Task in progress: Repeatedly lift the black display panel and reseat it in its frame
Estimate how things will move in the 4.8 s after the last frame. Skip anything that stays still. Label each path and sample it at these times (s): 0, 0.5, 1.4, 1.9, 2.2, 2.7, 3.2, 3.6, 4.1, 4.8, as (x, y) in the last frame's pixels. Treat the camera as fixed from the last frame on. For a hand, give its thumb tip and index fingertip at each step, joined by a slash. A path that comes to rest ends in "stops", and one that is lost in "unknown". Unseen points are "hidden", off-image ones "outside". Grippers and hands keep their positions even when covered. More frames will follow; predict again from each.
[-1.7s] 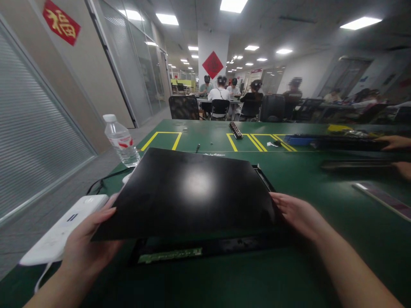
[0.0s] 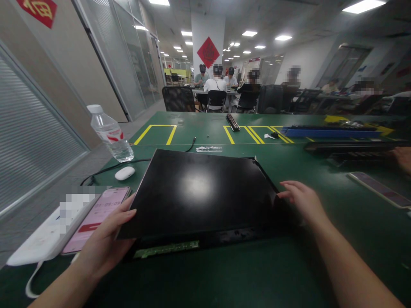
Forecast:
left hand: (144, 206)/(149, 186) (145, 208)/(146, 186) (146, 211)/(149, 188) (147, 209)/(149, 189) (148, 210)/(150, 187) (150, 209)/(151, 188) (151, 207)/(150, 184) (152, 209)/(148, 186) (152, 206)/(148, 185) (152, 210)/(149, 188)
right hand: (285, 185)/(280, 185) (284, 185)/(281, 186) (284, 186)/(282, 187) (284, 187)/(282, 187) (284, 185)/(282, 187) (279, 190)/(277, 191) (275, 190)/(274, 192) (276, 190)/(273, 190) (276, 194)/(271, 190) (276, 192)/(270, 191)

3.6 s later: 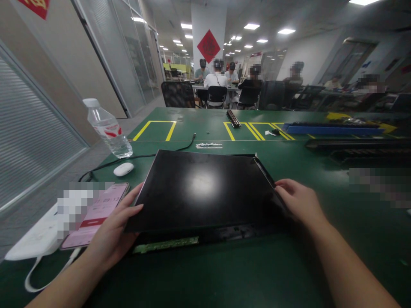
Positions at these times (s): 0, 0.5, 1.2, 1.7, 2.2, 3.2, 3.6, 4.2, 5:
left hand: (150, 205)/(147, 182) (151, 203)/(147, 181) (151, 206)/(148, 185) (153, 204)/(149, 184) (153, 201)/(149, 183) (156, 206)/(153, 189) (156, 209)/(154, 191) (157, 209)/(154, 196) (152, 209)/(156, 196)

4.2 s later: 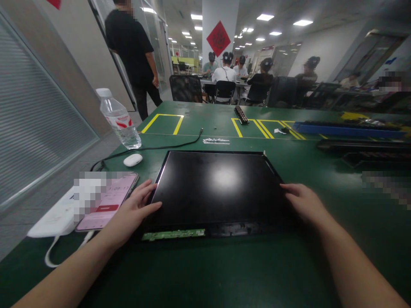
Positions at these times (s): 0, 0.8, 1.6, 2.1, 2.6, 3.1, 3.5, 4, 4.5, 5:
left hand: (165, 200)/(162, 187) (160, 199)/(163, 187) (160, 199)/(163, 188) (163, 200)/(164, 184) (162, 217)/(168, 194) (161, 224)/(171, 198) (160, 223)/(174, 206) (161, 222)/(173, 206) (155, 199)/(158, 183) (153, 194)/(159, 180)

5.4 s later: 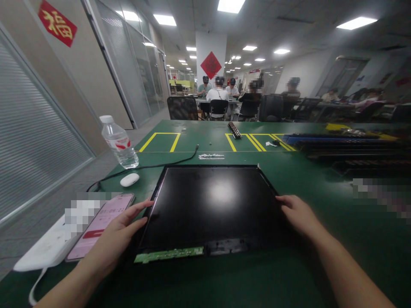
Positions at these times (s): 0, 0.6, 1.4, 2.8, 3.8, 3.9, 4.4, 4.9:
black display panel: (215, 201) (215, 200) (213, 201) (265, 177) hidden hidden (308, 179) (307, 178)
left hand: (153, 216)/(154, 202) (155, 212)/(154, 199) (155, 215)/(155, 197) (160, 227)/(163, 200) (168, 264)/(185, 228) (170, 269)/(187, 230) (173, 269)/(189, 232) (172, 272)/(189, 233)
right hand: (284, 206)/(273, 199) (284, 206)/(274, 199) (283, 206)/(273, 200) (311, 188)/(293, 185) unknown

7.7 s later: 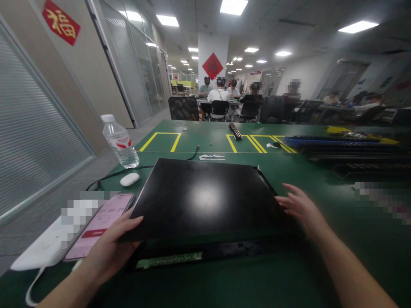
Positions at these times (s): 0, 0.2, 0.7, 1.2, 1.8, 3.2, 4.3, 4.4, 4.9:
left hand: (149, 216)/(150, 196) (152, 216)/(154, 199) (156, 218)/(154, 198) (155, 215)/(155, 196) (157, 214)/(157, 195) (159, 215)/(157, 194) (156, 212)/(156, 194) (156, 213)/(156, 194) (157, 216)/(156, 195)
right hand: (287, 191)/(282, 185) (285, 193)/(281, 188) (284, 194)/(283, 193) (283, 195)/(283, 197) (284, 199)/(284, 199) (281, 200)/(281, 203) stops

